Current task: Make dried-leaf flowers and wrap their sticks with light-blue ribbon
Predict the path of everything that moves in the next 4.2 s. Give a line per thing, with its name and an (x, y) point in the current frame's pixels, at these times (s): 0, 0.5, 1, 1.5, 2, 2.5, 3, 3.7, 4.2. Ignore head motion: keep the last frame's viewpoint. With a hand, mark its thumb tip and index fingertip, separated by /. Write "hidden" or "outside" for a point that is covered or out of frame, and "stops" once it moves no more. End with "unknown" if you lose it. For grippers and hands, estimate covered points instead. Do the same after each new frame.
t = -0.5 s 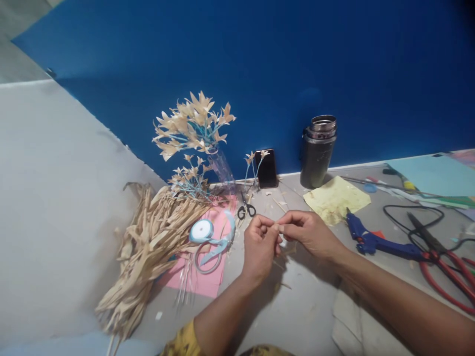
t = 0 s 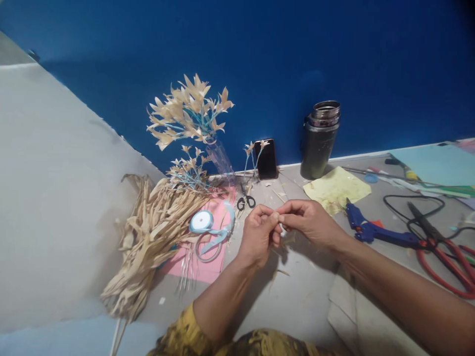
small dried-leaf piece: (279, 220) (282, 213) (279, 217) (283, 222) (274, 223) (273, 225) (274, 229) (277, 225) (280, 222)
left hand: (282, 211)/(273, 216) (285, 210)/(278, 214) (273, 215)/(273, 218) (279, 220)/(280, 222) (275, 218)/(269, 222) (279, 221)/(274, 226) (266, 214)/(268, 213) (303, 244)/(300, 245) (281, 224)/(277, 220)
right hand: (278, 219)/(276, 219) (280, 204)/(282, 215) (281, 209)/(278, 211) (282, 211)/(287, 224) (272, 219)/(279, 225) (272, 224)/(283, 229) (270, 225)/(278, 229) (283, 210)/(281, 211) (277, 218)/(291, 230)

